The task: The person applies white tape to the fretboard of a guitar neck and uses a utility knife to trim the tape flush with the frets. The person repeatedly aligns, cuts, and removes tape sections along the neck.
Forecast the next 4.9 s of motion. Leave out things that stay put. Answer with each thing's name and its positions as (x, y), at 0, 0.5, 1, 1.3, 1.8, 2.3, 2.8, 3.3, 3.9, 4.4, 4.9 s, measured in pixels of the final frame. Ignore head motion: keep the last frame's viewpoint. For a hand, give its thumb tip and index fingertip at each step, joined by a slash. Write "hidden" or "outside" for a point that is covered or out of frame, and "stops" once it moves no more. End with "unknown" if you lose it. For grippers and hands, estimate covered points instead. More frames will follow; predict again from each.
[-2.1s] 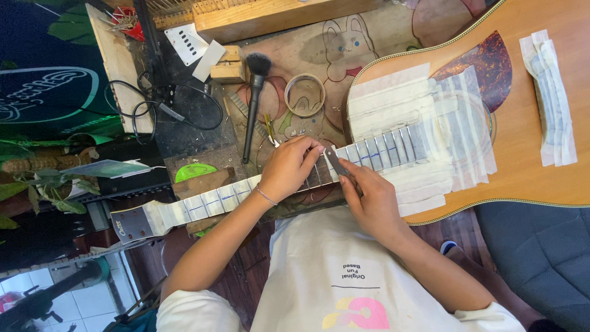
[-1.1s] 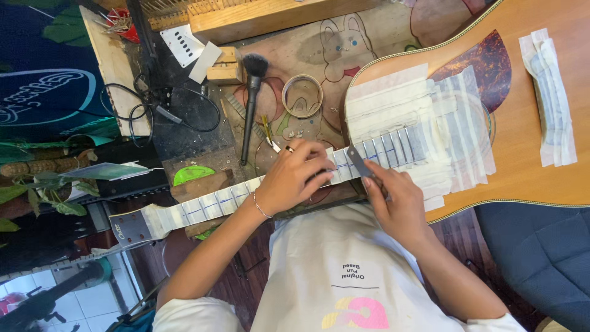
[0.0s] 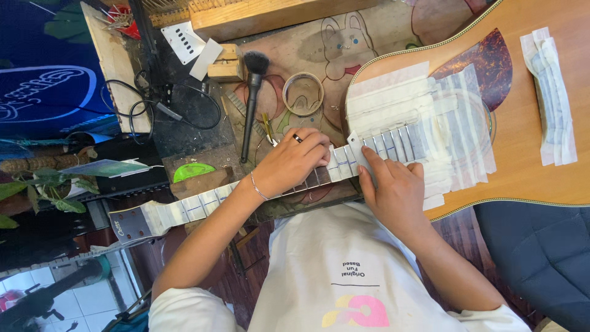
grey utility knife blade: (360, 154) (348, 163) (335, 164) (334, 164) (340, 179) (354, 172) (358, 169) (341, 181) (350, 178) (339, 181) (338, 181)
left hand: (331, 163)/(321, 158) (315, 143)/(313, 142) (306, 142)/(314, 141) (307, 142)/(314, 141) (316, 151)/(318, 144) (327, 161)/(329, 160) (334, 166)/(329, 167) (324, 164)/(322, 162) (324, 165)/(322, 161) (322, 162)/(324, 158) (319, 161)/(322, 157)
right hand: (360, 168)/(365, 150) (354, 179)/(356, 161) (343, 179)/(341, 163) (343, 179)/(341, 163) (350, 195)/(346, 180) (363, 189)/(360, 173) (369, 185)/(366, 169) (349, 195)/(346, 179) (358, 194)/(356, 176) (350, 193)/(346, 180) (350, 196)/(346, 182)

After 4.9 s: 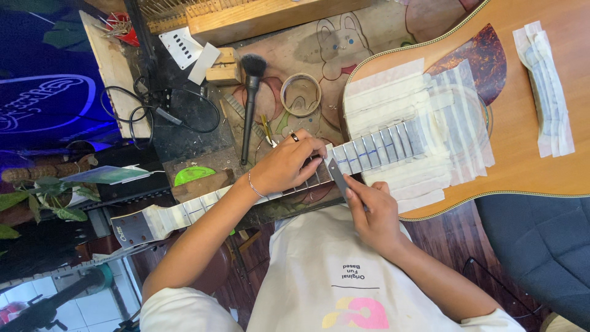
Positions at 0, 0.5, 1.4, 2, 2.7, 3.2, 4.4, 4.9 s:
grey utility knife blade: (338, 179) (355, 146) (348, 143) (347, 141) (346, 142) (343, 156) (343, 176) (344, 177)
left hand: (319, 159)/(322, 155) (327, 169)/(332, 163) (325, 170)/(328, 172) (327, 171)/(331, 169) (328, 159)/(329, 158) (318, 139)/(317, 137) (316, 139)/(300, 145) (312, 141)/(302, 144)
right hand: (351, 193)/(346, 179) (366, 157)/(362, 142) (361, 153)/(354, 139) (361, 153)/(355, 139) (362, 153)/(355, 141) (356, 165)/(349, 154) (358, 187)/(348, 174) (358, 190)/(349, 178)

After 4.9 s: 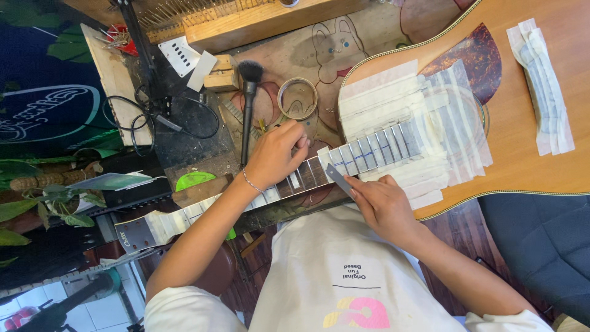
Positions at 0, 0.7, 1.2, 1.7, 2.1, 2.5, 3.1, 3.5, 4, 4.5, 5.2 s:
grey utility knife blade: (339, 180) (339, 181) (334, 181) (335, 187) (333, 186) (333, 183) (335, 180) (336, 185) (336, 187) (338, 187) (347, 167)
left hand: (307, 145)/(296, 148) (313, 151)/(311, 148) (326, 159)/(325, 152) (333, 165)/(326, 163) (332, 165)/(324, 162) (332, 163)/(325, 161) (332, 161)/(327, 158) (332, 168)/(328, 162) (332, 169)/(326, 165) (330, 166)/(326, 163) (327, 184)/(321, 177)
right hand: (354, 193)/(345, 181) (353, 192)/(346, 181) (343, 199)/(339, 182) (342, 197)/(338, 181) (339, 196)/(337, 180) (340, 193)/(336, 176) (343, 193)/(339, 176) (347, 195)/(340, 178) (349, 194)/(340, 179) (352, 196)/(340, 182) (359, 177)/(351, 161)

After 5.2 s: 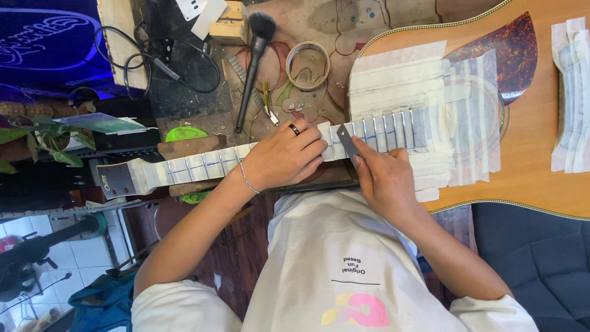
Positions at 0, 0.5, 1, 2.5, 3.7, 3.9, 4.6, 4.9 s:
grey utility knife blade: (348, 145) (346, 145) (346, 146) (361, 142) (330, 135) (324, 135) (317, 131) (316, 130)
left hand: (323, 159)/(318, 151) (322, 156)/(318, 151) (320, 154)/(319, 150) (305, 109)/(293, 111) (323, 105)/(334, 95) (325, 103)/(329, 104) (327, 124)/(332, 124) (328, 124)/(333, 124)
right hand: (358, 157)/(353, 139) (357, 158)/(352, 141) (357, 159)/(352, 143) (363, 162)/(370, 132) (333, 157)/(331, 138) (329, 158)/(325, 137) (322, 156)/(316, 137) (322, 157)/(315, 135)

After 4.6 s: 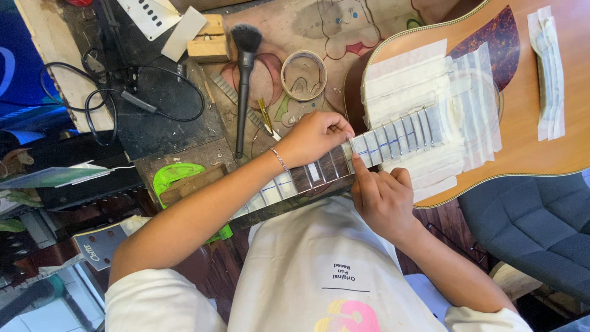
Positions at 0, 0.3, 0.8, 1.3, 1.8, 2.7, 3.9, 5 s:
grey utility knife blade: (352, 150) (351, 149) (351, 152) (352, 148) (357, 158) (356, 161) (364, 178) (374, 153)
left hand: (350, 137)/(352, 136) (350, 137)/(352, 136) (351, 138)/(353, 136) (350, 138)/(353, 137) (351, 138)/(353, 137) (351, 140)/(352, 137) (351, 136)/(352, 137) (353, 182)/(353, 177)
right hand: (361, 174)/(355, 156) (362, 175)/(354, 156) (362, 178)/(352, 158) (364, 177)/(354, 156) (369, 187)/(359, 167) (369, 187)/(359, 167) (376, 202)/(366, 183) (381, 173)/(378, 156)

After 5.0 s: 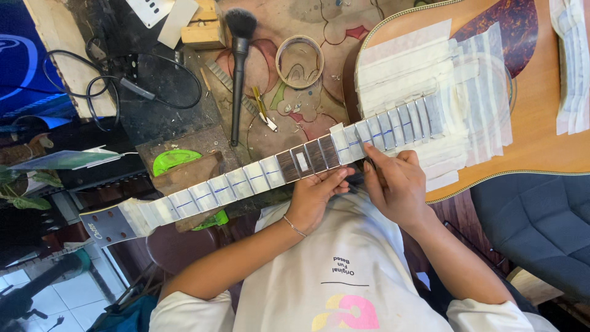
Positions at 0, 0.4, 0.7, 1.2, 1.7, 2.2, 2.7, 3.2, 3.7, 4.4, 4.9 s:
grey utility knife blade: (361, 141) (361, 143) (353, 147) (340, 140) (338, 138) (344, 153) (353, 172) (381, 126) (380, 122) (380, 120) (377, 117)
short strip of white masking tape: (341, 144) (341, 144) (341, 144) (338, 148) (337, 147) (339, 148) (342, 148) (345, 148) (346, 162) (342, 150) (340, 148)
left hand: (345, 172)/(347, 166) (343, 175)/(347, 174) (332, 150)/(337, 141) (335, 131)/(337, 126) (336, 133)/(336, 126) (335, 135)/(337, 128) (336, 136)/(337, 129) (355, 164)/(360, 161) (360, 154)/(351, 149) (349, 159)/(353, 124) (342, 139)/(339, 126)
right hand: (369, 163)/(366, 144) (372, 164)/(366, 146) (361, 168)/(356, 150) (350, 164)/(343, 147) (350, 166)/(338, 148) (358, 182)/(345, 160) (366, 199)/(354, 180) (385, 148)/(389, 122) (384, 141)/(388, 118) (359, 161)/(359, 159) (364, 149)/(365, 146)

